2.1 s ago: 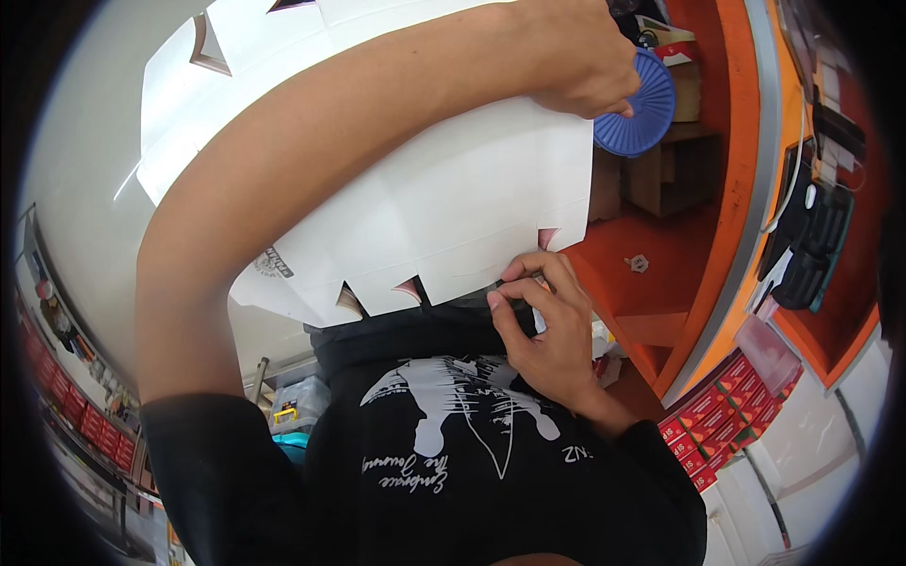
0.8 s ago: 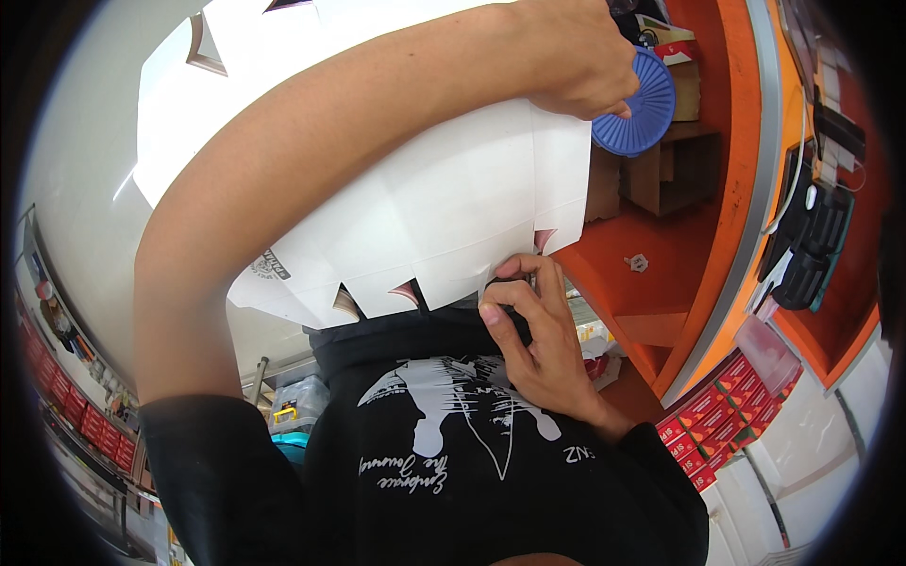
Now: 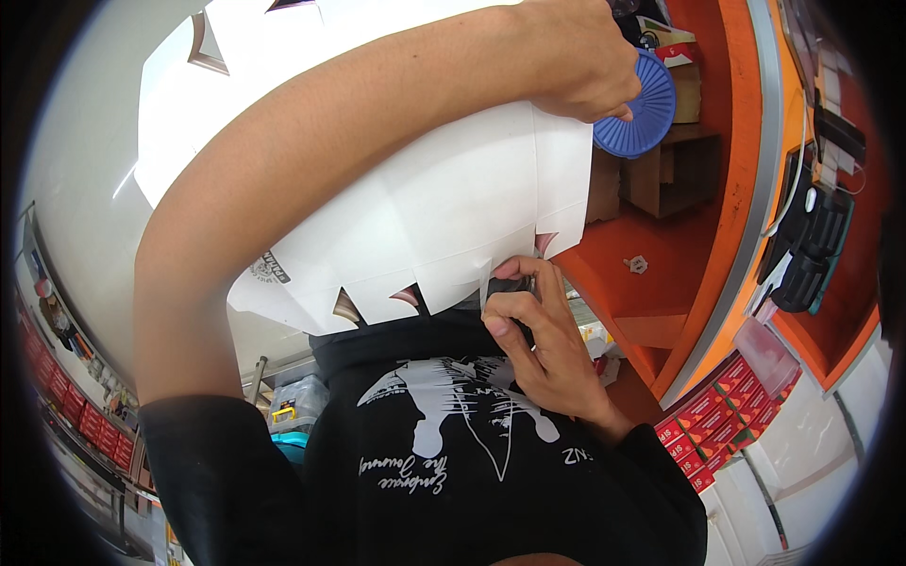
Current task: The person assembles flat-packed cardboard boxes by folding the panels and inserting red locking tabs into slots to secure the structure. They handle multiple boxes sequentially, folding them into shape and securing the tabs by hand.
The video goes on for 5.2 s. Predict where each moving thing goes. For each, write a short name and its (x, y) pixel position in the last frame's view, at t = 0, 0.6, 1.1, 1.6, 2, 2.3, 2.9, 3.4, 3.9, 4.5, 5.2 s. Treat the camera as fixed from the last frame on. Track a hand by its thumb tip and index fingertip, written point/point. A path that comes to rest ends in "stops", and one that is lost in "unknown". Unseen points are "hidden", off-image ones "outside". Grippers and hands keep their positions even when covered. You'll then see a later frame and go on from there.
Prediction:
stack of flat red and white box blanks: (389, 183) (391, 182) (423, 163) (425, 163) (416, 164) (416, 164) (397, 166) (417, 149) (410, 117) (341, 146) (354, 128)
small strip of clear tape: (484, 290) (482, 346) (580, 248) hidden hidden hidden hidden hidden hidden hidden hidden
left hand: (603, 98)/(559, 76) (613, 104)/(567, 78) (629, 111)/(557, 81) (628, 107)/(552, 84) (626, 109)/(557, 81) (627, 112)/(554, 81) (618, 117)/(552, 70) (653, 104)/(598, 65) unknown
right hand: (484, 325)/(479, 311) (497, 363)/(492, 352) (579, 247)/(587, 252) (569, 265)/(593, 259) (575, 257)/(591, 258) (577, 267)/(597, 258) (592, 261)/(598, 257) (575, 231)/(581, 222) (536, 247)/(535, 186) (550, 328)/(542, 242) (578, 180)/(547, 100)

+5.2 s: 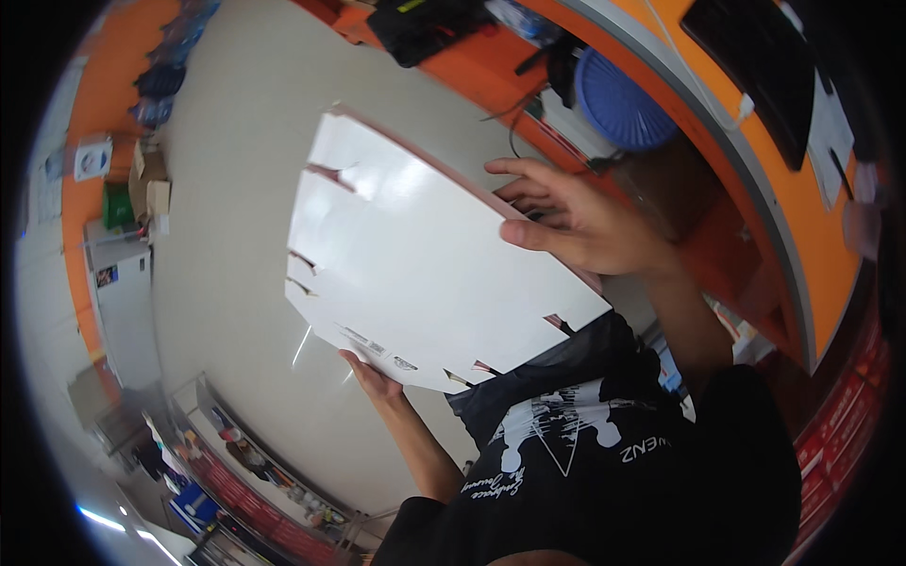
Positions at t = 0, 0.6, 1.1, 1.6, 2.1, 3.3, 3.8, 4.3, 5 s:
stack of flat red and white box blanks: (422, 269) (442, 268) (387, 328) (390, 359) (464, 289) (473, 262) (471, 266) (469, 266) (460, 277)
left hand: (338, 350)/(352, 322) (339, 350)/(341, 333) (298, 413)/(272, 385) (325, 407)/(308, 368) (360, 357)/(367, 347) (409, 197)/(389, 195) (405, 200)/(389, 202) (392, 204)/(391, 196) (388, 206)/(384, 203)
right hand: (498, 246)/(489, 193) (488, 251)/(477, 206) (528, 393)/(505, 329) (527, 429)/(517, 389) (544, 277)/(545, 227) (533, 175)/(532, 121) (443, 196)/(427, 149) (450, 194)/(433, 144) (457, 195)/(435, 149)

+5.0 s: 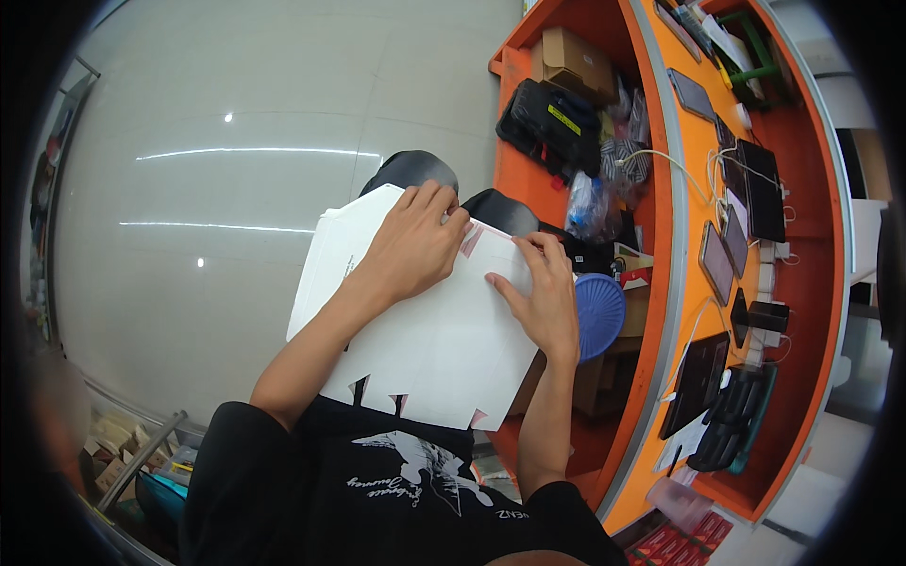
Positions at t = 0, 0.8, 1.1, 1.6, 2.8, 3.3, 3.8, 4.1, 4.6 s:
stack of flat red and white box blanks: (422, 318) (426, 320) (426, 320) (426, 320) (426, 320) (426, 320) (401, 296) (404, 302) (387, 324)
smaller stack of flat red and white box blanks: hidden (469, 328) (456, 383) (462, 390) (478, 194) (445, 131) (62, 254) (85, 294) (127, 233)
left hand: (461, 230)/(457, 222) (445, 357)/(465, 328) (451, 406)/(452, 382) (447, 413)/(443, 375) (369, 246)/(353, 221) (311, 220)/(291, 181) (102, 271)/(104, 255) (149, 244)/(157, 239) (197, 241)/(206, 239)
right hand: (495, 278)/(520, 240) (512, 367)/(547, 344) (512, 413)/(543, 396) (523, 407)/(516, 377) (542, 280)/(558, 252) (555, 274)/(563, 228) (484, 317)/(518, 305) (489, 333)/(516, 306) (502, 371)/(509, 353)

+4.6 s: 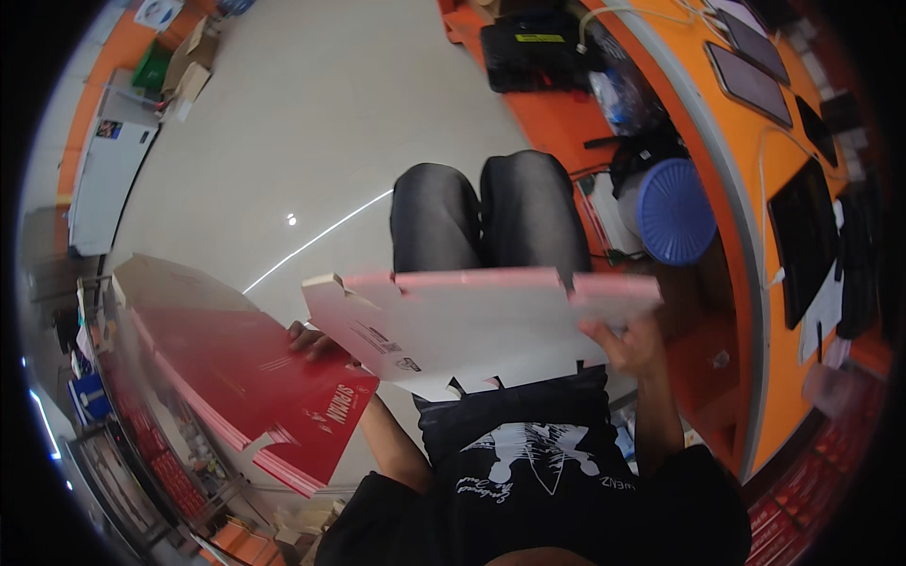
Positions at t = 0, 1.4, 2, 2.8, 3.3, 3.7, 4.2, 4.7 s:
stack of flat red and white box blanks: (474, 325) (487, 264) (495, 275) (485, 264) (508, 294) (500, 280) (508, 337) (506, 328)
left hand: (290, 343)/(292, 340) (454, 370)/(439, 342) (351, 296)/(349, 282) (365, 273)/(350, 262) (341, 342)/(321, 312) (334, 343)/(314, 311) (308, 366)/(303, 348) (294, 464)/(199, 362)
right hand: (583, 325)/(583, 304) (576, 292)/(606, 232) (595, 272)/(599, 215) (591, 238)/(587, 218) (625, 238)/(622, 168) (638, 219)/(628, 135) (669, 307)/(613, 262) (650, 291)/(601, 266)

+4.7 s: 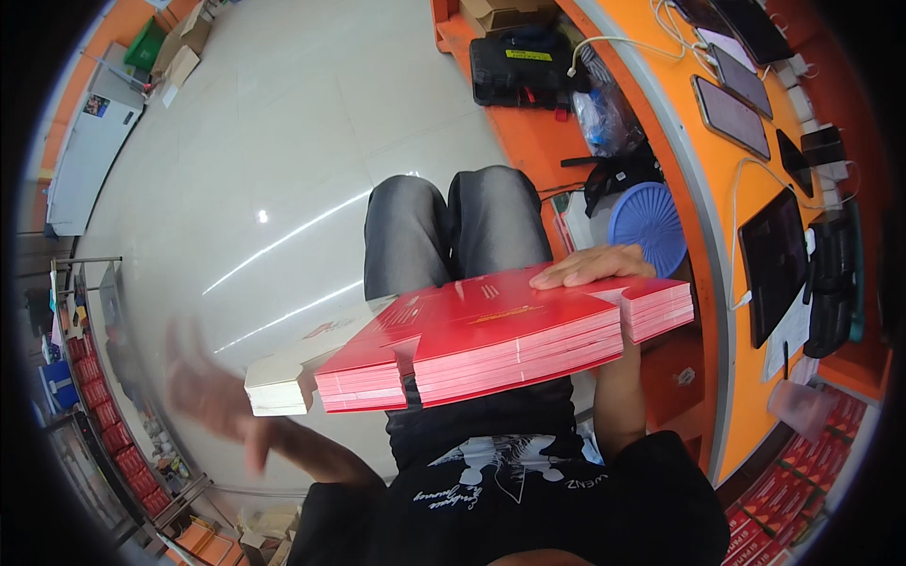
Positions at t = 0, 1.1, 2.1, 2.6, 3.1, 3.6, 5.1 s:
stack of flat red and white box blanks: (474, 340) (482, 332) (482, 326) (482, 339) (491, 392) (498, 395) (493, 378)
left hand: (268, 468)/(174, 361) (469, 370)/(442, 330) (466, 364)/(443, 312) (489, 391)/(450, 297) (437, 391)/(440, 340) (424, 368)/(415, 354) (448, 385)/(446, 332)
right hand: (617, 308)/(570, 283) (530, 383)/(546, 369) (531, 355)/(549, 359) (529, 357)/(546, 355) (539, 389)/(543, 382) (527, 446)/(517, 415) (543, 387)/(533, 350)

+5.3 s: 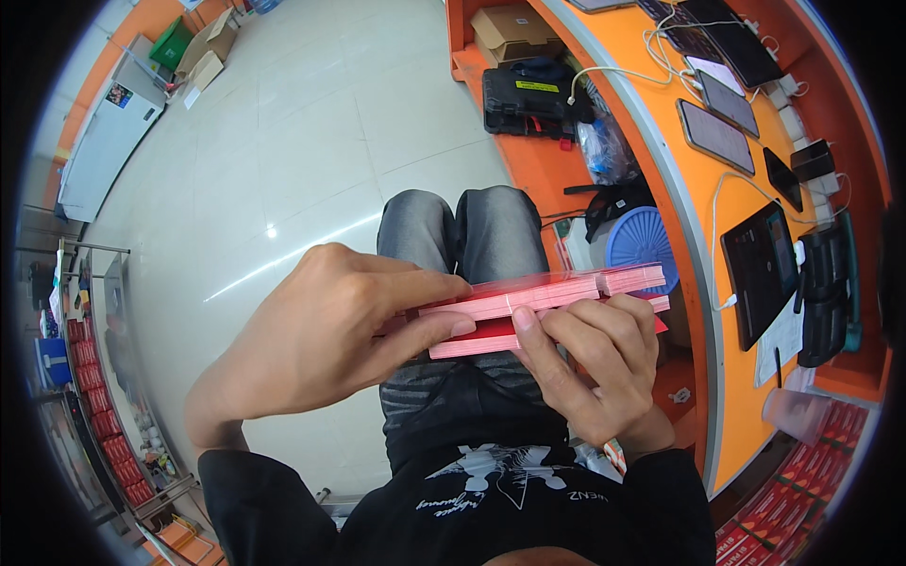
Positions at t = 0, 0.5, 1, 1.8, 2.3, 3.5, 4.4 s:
stack of flat red and white box blanks: (488, 340) (487, 348) (488, 351) (484, 363) (490, 342) (509, 353) (488, 373)
smaller stack of flat red and white box blanks: (488, 299) (492, 301) (493, 296) (495, 291) (495, 270) (445, 232) (605, 246)
left hand: (460, 331)/(453, 302) (464, 328)/(459, 303) (463, 323)/(454, 302) (463, 321)/(453, 287) (451, 322)/(472, 280) (410, 369)/(424, 348) (380, 376)/(422, 366)
right hand: (534, 354)/(523, 316) (537, 358)/(523, 327) (537, 360)/(524, 328) (534, 387)/(524, 351) (506, 401)/(511, 384) (534, 244)/(527, 223) (666, 305)/(659, 291)

